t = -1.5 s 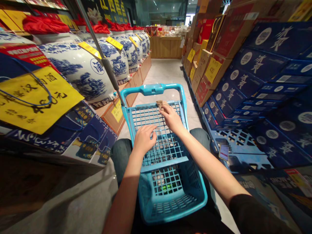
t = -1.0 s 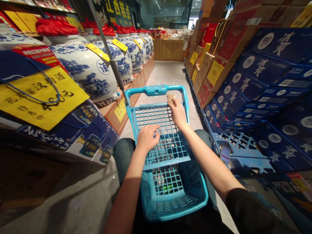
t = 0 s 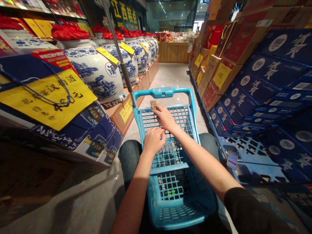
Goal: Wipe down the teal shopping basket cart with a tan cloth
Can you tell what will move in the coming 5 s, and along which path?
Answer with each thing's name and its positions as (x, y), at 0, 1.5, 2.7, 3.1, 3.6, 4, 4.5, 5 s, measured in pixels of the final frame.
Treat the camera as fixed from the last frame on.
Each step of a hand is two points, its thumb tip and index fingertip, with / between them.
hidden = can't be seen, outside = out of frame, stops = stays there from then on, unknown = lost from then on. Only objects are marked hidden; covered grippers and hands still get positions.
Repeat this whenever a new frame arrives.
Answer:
tan cloth: (154, 105) (171, 103) (160, 106) (158, 107) (151, 108) (150, 108) (150, 105) (148, 108)
right hand: (159, 114)/(150, 112) (173, 109)/(167, 108) (164, 114)/(159, 113) (159, 118)/(151, 114) (154, 118)/(144, 116) (154, 116)/(144, 114) (154, 113)/(145, 111) (150, 115)/(142, 115)

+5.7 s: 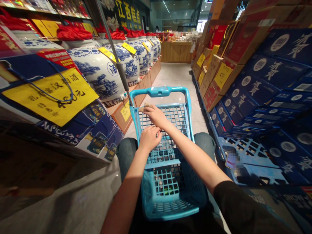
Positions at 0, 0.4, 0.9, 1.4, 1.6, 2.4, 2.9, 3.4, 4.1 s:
tan cloth: (148, 107) (152, 105) (151, 106) (167, 103) (163, 104) (163, 108) (162, 107) (162, 108) (175, 105)
right hand: (148, 113)/(140, 112) (150, 111)/(142, 107) (151, 112)/(143, 109) (166, 107)/(162, 104) (164, 111)/(159, 106) (163, 110)/(160, 110) (163, 111)/(159, 109) (164, 111)/(160, 112) (172, 106)/(171, 108)

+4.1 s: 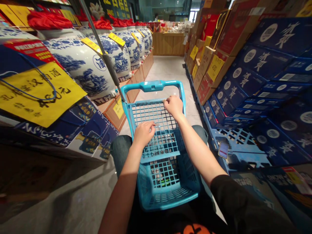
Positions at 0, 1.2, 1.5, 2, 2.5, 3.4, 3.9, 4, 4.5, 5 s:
tan cloth: (168, 100) (158, 100) (160, 96) (152, 99) (150, 103) (163, 102) (156, 105) (155, 105) (153, 105) (161, 102)
right hand: (165, 101)/(164, 104) (158, 103)/(156, 103) (158, 104)/(154, 101) (153, 107)/(145, 108) (154, 107)/(146, 107) (164, 104)/(159, 106) (157, 108)/(153, 110) (155, 108)/(151, 111) (153, 109)/(150, 109) (161, 103)/(157, 104)

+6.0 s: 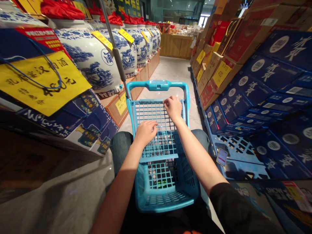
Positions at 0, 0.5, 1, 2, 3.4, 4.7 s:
tan cloth: (167, 102) (162, 103) (168, 101) (163, 100) (170, 99) (155, 114)
left hand: (154, 127)/(158, 126) (154, 127)/(159, 126) (154, 126)/(159, 126) (154, 127)/(159, 126) (153, 127)/(158, 126) (156, 125)/(150, 109)
right hand: (166, 103)/(164, 104) (161, 106)/(158, 106) (168, 102)/(164, 102) (163, 105)/(164, 100) (169, 103)/(166, 101) (156, 115)/(152, 96)

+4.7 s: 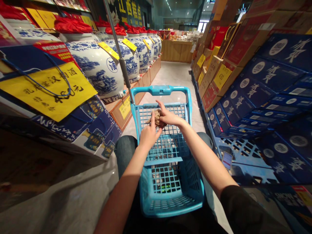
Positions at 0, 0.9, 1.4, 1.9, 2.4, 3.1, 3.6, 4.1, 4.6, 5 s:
tan cloth: (157, 118) (161, 120) (149, 119) (147, 104) (170, 106) (174, 111) (172, 110) (173, 109) (164, 102) (164, 103)
left hand: (159, 129)/(153, 113) (159, 127)/(157, 119) (148, 120)/(146, 117) (143, 109)/(149, 104) (171, 111)/(175, 107) (171, 114)/(179, 107) (171, 116)/(176, 109) (168, 115)/(175, 107) (162, 108)/(164, 99) (162, 108)/(164, 99)
right hand: (159, 118)/(155, 100) (169, 141)/(168, 133) (172, 136)/(169, 133) (173, 136)/(169, 134) (173, 135)/(170, 133) (172, 136)/(169, 133) (172, 135)/(169, 134) (172, 134)/(169, 133) (170, 128)/(174, 114) (169, 126)/(170, 116)

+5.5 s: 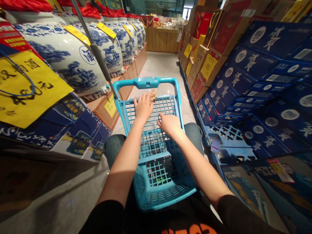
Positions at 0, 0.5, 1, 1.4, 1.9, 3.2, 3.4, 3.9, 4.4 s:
tan cloth: (152, 97) (164, 103) (158, 105) (143, 102) (149, 106) (139, 102) (151, 104) (150, 103) (153, 104)
left hand: (151, 102)/(153, 93) (159, 106)/(167, 102) (150, 107)/(160, 104) (138, 109)/(145, 102) (142, 111)/(149, 103) (136, 110)/(143, 99) (146, 113)/(156, 105) (144, 111)/(154, 104) (147, 112)/(157, 107)
right hand: (158, 121)/(160, 117) (159, 118)/(161, 118) (160, 116)/(161, 118) (159, 117)/(160, 116) (160, 114)/(159, 116) (162, 113)/(160, 116) (162, 113)/(159, 114) (166, 114)/(161, 110) (167, 115)/(161, 110)

